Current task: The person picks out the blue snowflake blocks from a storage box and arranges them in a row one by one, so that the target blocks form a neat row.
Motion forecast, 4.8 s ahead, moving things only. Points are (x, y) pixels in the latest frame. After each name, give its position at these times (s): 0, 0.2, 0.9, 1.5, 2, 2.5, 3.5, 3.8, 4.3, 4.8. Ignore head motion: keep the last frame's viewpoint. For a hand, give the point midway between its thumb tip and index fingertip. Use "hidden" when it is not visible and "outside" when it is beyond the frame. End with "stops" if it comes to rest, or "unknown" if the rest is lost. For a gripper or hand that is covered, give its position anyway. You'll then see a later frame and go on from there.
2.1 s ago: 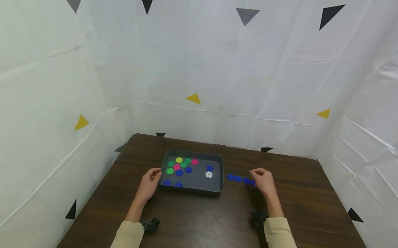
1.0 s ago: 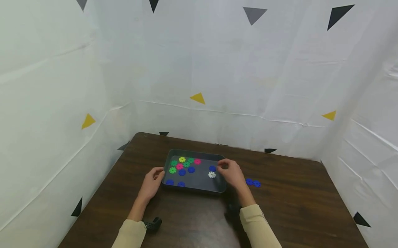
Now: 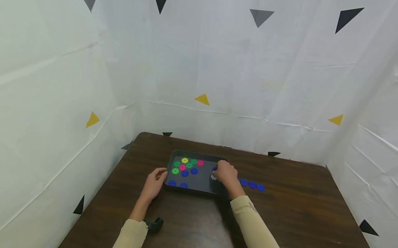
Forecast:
blue snowflake block: (215, 169) (214, 169) (214, 169) (214, 170) (214, 166) (217, 163) (239, 167) (248, 171) (261, 177) (272, 184)
right hand: (217, 171) (217, 171) (216, 170) (217, 166) (218, 164) (221, 161) (242, 167) (252, 169) (264, 175) (273, 183)

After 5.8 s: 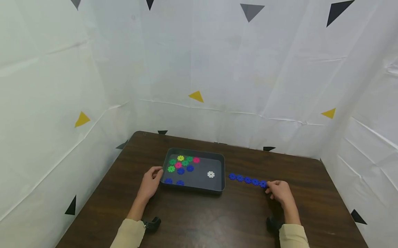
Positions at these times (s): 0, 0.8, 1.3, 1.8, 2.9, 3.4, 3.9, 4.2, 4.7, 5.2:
right hand: (265, 182) (265, 181) (267, 183) (255, 176) (209, 165) (197, 165) (193, 166) (192, 166) (193, 166) (196, 167)

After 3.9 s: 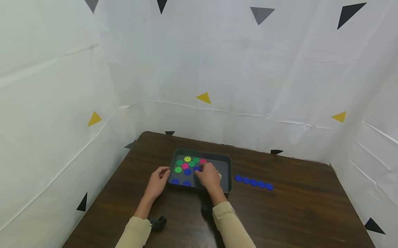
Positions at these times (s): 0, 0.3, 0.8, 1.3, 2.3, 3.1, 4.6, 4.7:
blue snowflake block: (197, 169) (197, 169) (198, 170) (199, 172) (214, 173) (240, 174) (282, 188) (281, 188)
right hand: (200, 167) (199, 167) (200, 167) (203, 168) (218, 171) (243, 173) (284, 185) (283, 186)

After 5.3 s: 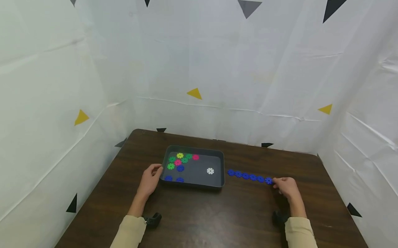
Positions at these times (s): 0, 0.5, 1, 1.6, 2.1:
right hand: (271, 181) (271, 179) (270, 179) (273, 177) (259, 166)

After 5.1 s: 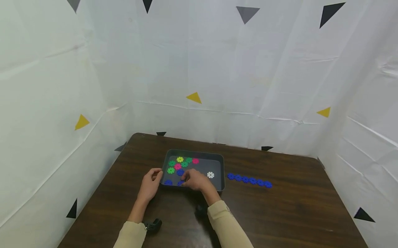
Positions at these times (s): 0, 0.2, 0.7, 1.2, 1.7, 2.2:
blue snowflake block: (180, 183) (180, 183) (181, 183) (182, 183) (185, 182) (193, 179)
right hand: (185, 180) (185, 180) (185, 179) (188, 181) (190, 179) (197, 175)

